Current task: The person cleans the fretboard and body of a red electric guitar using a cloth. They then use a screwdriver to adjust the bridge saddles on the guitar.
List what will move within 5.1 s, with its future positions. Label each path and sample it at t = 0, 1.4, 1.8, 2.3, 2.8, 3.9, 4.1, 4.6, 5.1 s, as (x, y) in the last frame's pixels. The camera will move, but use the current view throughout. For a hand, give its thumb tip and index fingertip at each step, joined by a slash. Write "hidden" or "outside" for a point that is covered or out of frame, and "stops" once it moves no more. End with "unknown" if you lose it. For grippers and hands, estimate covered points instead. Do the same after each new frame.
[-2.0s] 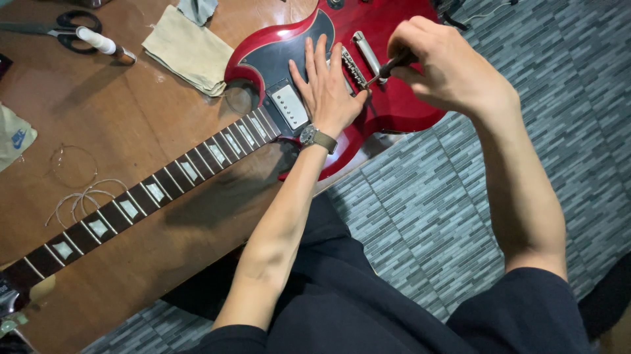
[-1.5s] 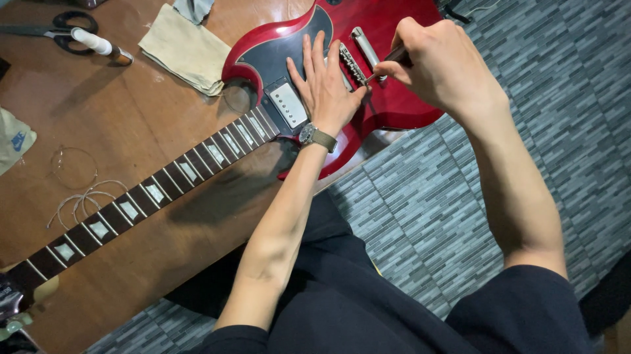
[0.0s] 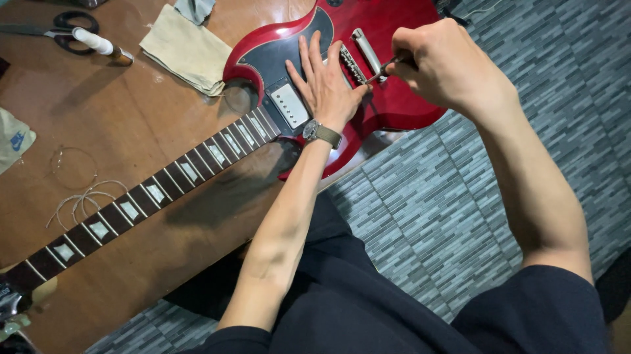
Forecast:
black-handled screwdriver: (392, 65) (360, 25) (364, 21) hidden hidden (411, 54) (409, 55) (408, 62) (410, 62)
left hand: (369, 88)/(340, 45) (386, 84)/(337, 45) (366, 91)/(334, 45) (367, 91)/(337, 44) (373, 91)/(339, 43) (371, 91)/(337, 45) (373, 96)/(335, 39) (370, 93)/(335, 44) (370, 84)/(338, 43)
right hand: (393, 67)/(409, 67) (367, 24)/(362, 22) (372, 15)/(391, 12) unknown

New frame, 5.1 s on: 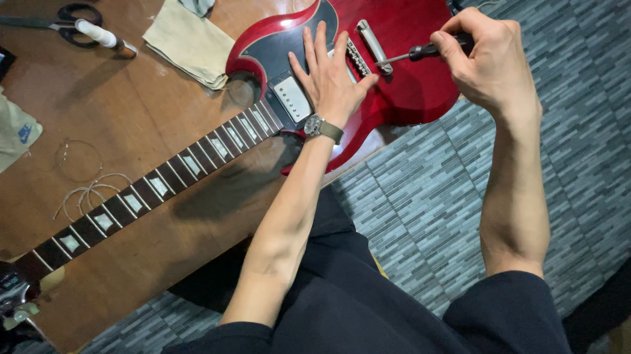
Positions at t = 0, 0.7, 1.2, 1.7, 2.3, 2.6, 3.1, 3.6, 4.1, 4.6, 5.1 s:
black-handled screwdriver: (420, 52) (417, 49) (427, 43) (440, 38) (438, 38) (435, 40) (437, 42) (415, 13) (395, 3) (385, 2) (384, 3)
left hand: (378, 77)/(345, 35) (379, 83)/(344, 35) (375, 76)/(350, 29) (393, 76)/(365, 18) (396, 75)/(362, 3) (393, 77)/(362, 7) (395, 82)/(366, 20) (393, 77)/(365, 27) (389, 68)/(368, 22) (384, 65)/(368, 20) (383, 65)/(367, 20)
right hand: (436, 35)/(440, 44) (432, 31)/(435, 39) (444, 23)/(446, 31) (460, 18)/(460, 30) (456, 20)/(457, 31) (453, 21)/(454, 32) (454, 23)/(454, 33) outside/(435, 7) (397, 6)/outside outside outside

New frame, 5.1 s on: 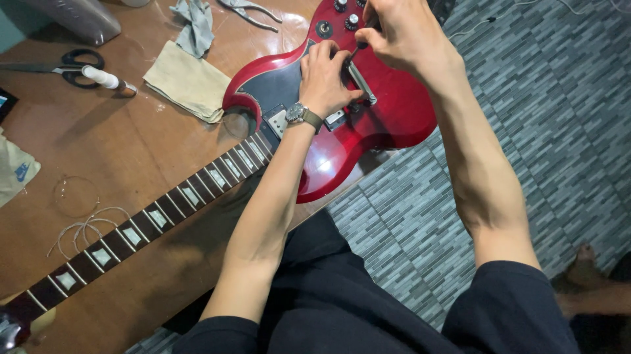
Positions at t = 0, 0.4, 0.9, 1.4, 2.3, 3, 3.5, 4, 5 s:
black-handled screwdriver: (362, 43) (365, 41) (362, 40) (357, 42) (366, 36) (411, 28) (426, 112) (426, 141) (236, 2)
left hand: (365, 94)/(348, 55) (355, 62)/(352, 55) (349, 61)/(350, 59) (347, 61)/(349, 57) (329, 26)/(324, 30) (330, 29)/(326, 29) (322, 23)/outside (324, 26)/(322, 23) (154, 291)/(155, 285)
right hand: (358, 36)/(367, 25) (361, 36)/(374, 22) (361, 3)/(359, 26) outside/(371, 26) (350, 7)/(347, 41) outside/(387, 36) (418, 86)/(407, 115) (425, 119)/(411, 147) (224, 10)/(247, 5)

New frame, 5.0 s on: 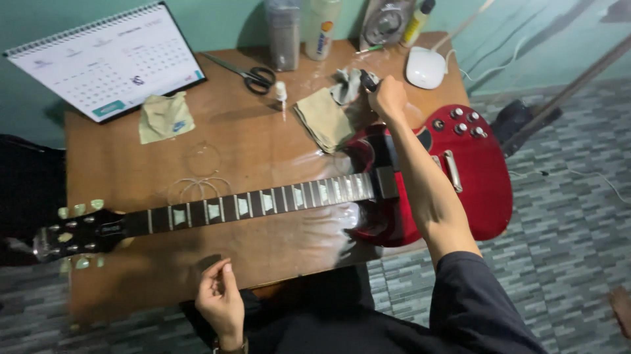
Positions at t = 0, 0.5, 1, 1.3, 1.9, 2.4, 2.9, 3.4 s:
left hand: (225, 265)/(227, 261) (217, 228)/(187, 210) (274, 230)/(261, 206) (242, 226)/(219, 204) (209, 248)/(172, 231) (203, 252)/(171, 230) stops
right hand: (367, 88)/(382, 90) (368, 109)/(371, 110) (282, 211)/(300, 179) (299, 214)/(305, 184) (368, 185)/(389, 163) (381, 193)/(396, 173) (386, 197)/(402, 174) (388, 208)/(409, 178)

